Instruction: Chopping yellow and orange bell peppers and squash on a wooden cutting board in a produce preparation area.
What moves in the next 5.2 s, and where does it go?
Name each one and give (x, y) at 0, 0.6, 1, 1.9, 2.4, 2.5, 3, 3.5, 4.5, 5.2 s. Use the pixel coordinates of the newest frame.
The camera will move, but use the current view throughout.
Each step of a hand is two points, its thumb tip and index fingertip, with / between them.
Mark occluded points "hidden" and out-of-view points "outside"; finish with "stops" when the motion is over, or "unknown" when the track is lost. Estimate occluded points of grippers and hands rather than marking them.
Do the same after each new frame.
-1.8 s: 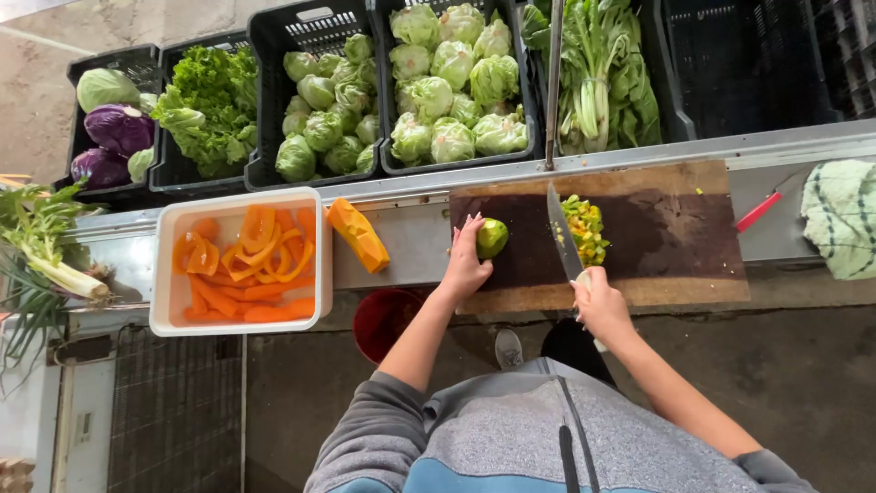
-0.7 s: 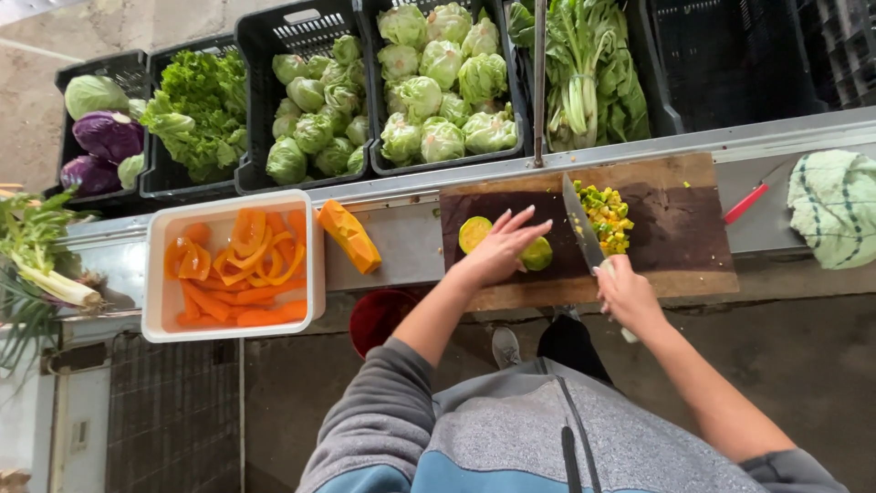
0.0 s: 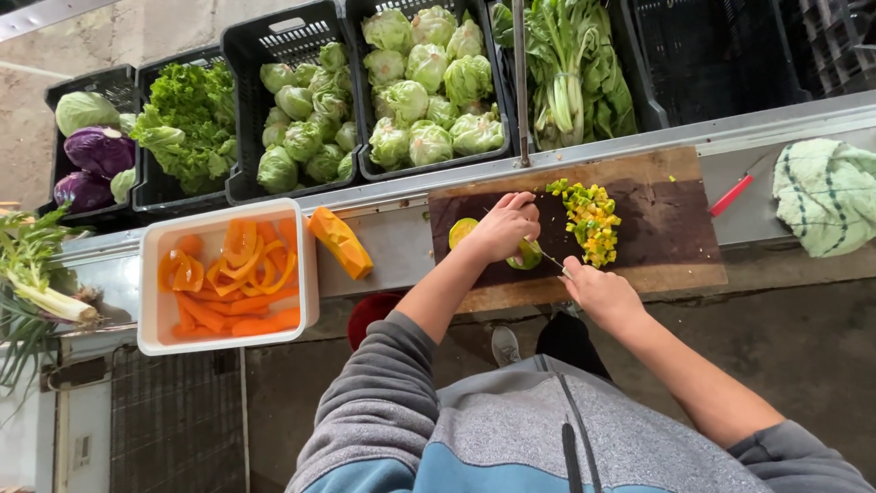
large kitchen knife with white handle: (547, 257) (550, 260) (550, 264) (557, 270) (629, 252) (626, 253) (624, 253) (617, 256) (551, 260) (550, 260)
left hand: (518, 263)/(526, 242) (520, 263)/(530, 244) (520, 261)/(532, 241) (507, 236)/(533, 232) (532, 237)/(525, 221) (533, 237)/(526, 222) (526, 236)/(533, 237) (524, 264)/(544, 240) (524, 258)/(531, 243) (522, 261)/(532, 242)
right hand: (562, 281)/(574, 272) (564, 284)/(575, 277) (563, 287)/(575, 279) (577, 297)/(588, 287) (649, 293)/(667, 287) (643, 292)/(659, 284) (641, 293)/(657, 283) (634, 294)/(651, 287) (563, 280)/(575, 273) (562, 279)/(573, 273)

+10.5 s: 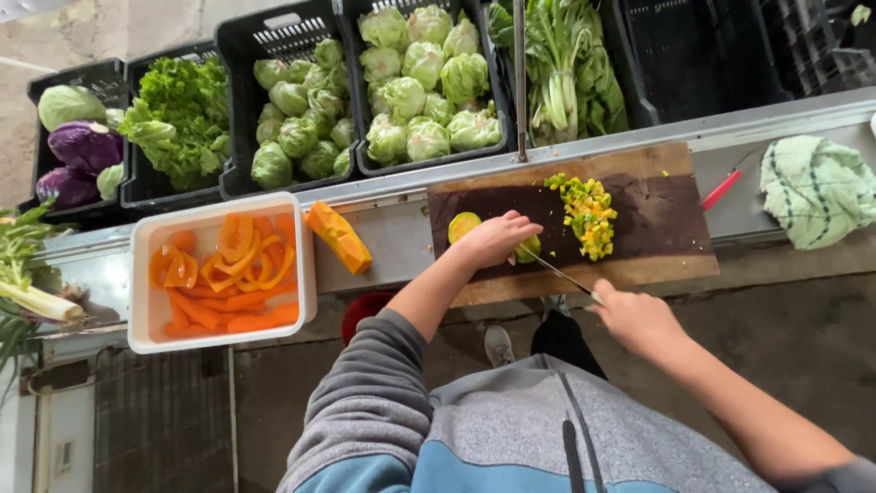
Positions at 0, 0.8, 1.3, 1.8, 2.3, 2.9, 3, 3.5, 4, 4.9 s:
large kitchen knife with white handle: (564, 275) (605, 276) (564, 244) (558, 245) (563, 244) (555, 244) (556, 241) (551, 245) stops
green-skinned round squash half: (526, 248) (535, 241) (542, 234) (542, 236) (540, 235) (539, 235) (538, 234) (536, 236) stops
left hand: (511, 262)/(539, 230) (533, 261)/(532, 226) (545, 246)/(536, 223) (540, 248)/(538, 226) (541, 250)/(532, 225) (537, 250)/(532, 228) (537, 249)/(530, 225) (534, 253)/(524, 224) stops
right hand: (593, 305)/(606, 296) (613, 307)/(628, 313) (570, 278)/(585, 270) (566, 273)/(581, 265) (573, 276)/(588, 272) (562, 271)/(577, 267) (563, 269)/(579, 267) (559, 277)/(574, 271) stops

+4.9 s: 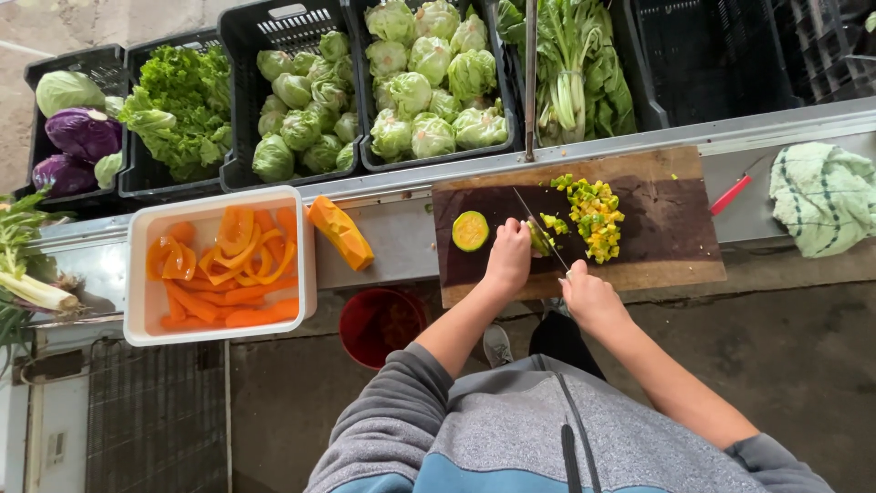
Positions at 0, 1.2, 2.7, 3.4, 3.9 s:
left hand: (535, 253)/(526, 230) (526, 248)/(520, 230) (518, 248)/(518, 229) stops

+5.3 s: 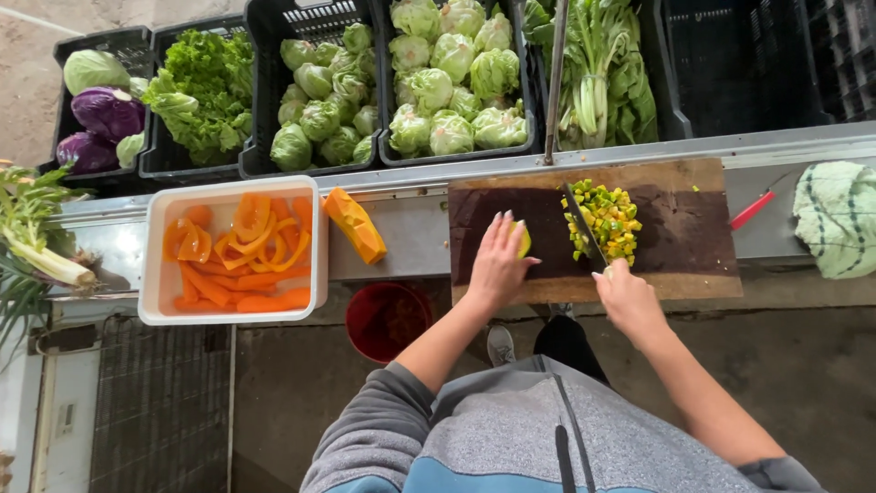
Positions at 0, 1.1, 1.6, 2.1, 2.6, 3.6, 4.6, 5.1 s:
large kitchen knife with white handle: (591, 245) (693, 259) (548, 239) (544, 242) (544, 246) (540, 253) stops
left hand: (534, 259)/(514, 224) (568, 238)/(566, 198) (527, 262)/(504, 221) (513, 254)/(529, 212) (507, 258)/(534, 221) stops
right hand: (594, 274)/(610, 280) (704, 307)/(734, 289) (557, 264)/(566, 255) (549, 264)/(561, 255) (549, 265)/(561, 259) (547, 272)/(559, 267) stops

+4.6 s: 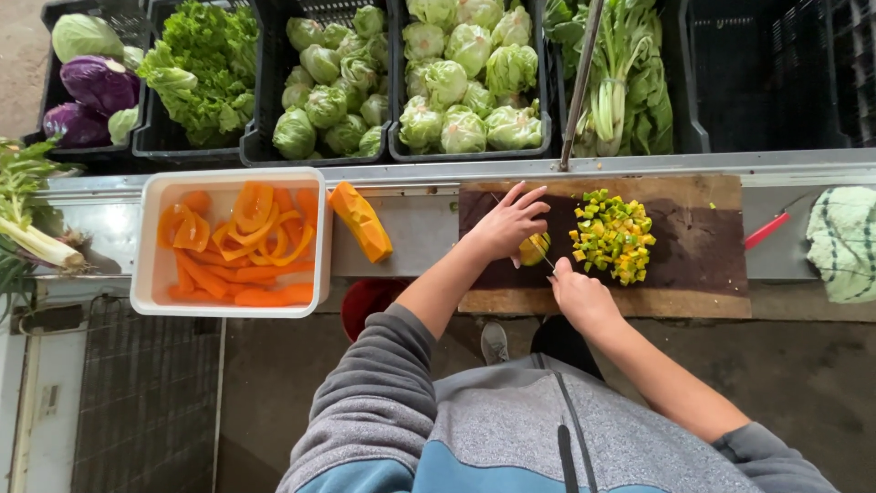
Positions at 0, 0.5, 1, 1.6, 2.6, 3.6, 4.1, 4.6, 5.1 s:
large kitchen knife with white handle: (545, 257) (543, 261) (538, 260) (542, 261) (562, 291) (566, 246) (560, 238) (557, 243) (554, 229)
round squash half with yellow cut face: (532, 248) (531, 249) (534, 246) (535, 246) (532, 247) (550, 242) (546, 243) (542, 240) (539, 241)
left hand: (514, 263)/(539, 232) (514, 265)/(540, 232) (515, 262)/(541, 229) (517, 258)/(541, 228) (511, 266)/(546, 223) (552, 264)/(536, 220) (547, 264)/(534, 220) (540, 259)/(528, 219) (541, 261)/(526, 214)
right hand: (551, 279)/(564, 273) (550, 283)/(563, 276) (546, 284)/(559, 276) (549, 281)/(562, 274) (590, 324)/(600, 312) (575, 284)/(590, 278) (567, 267)/(580, 263) (567, 279)/(581, 275) (562, 257)/(577, 252)

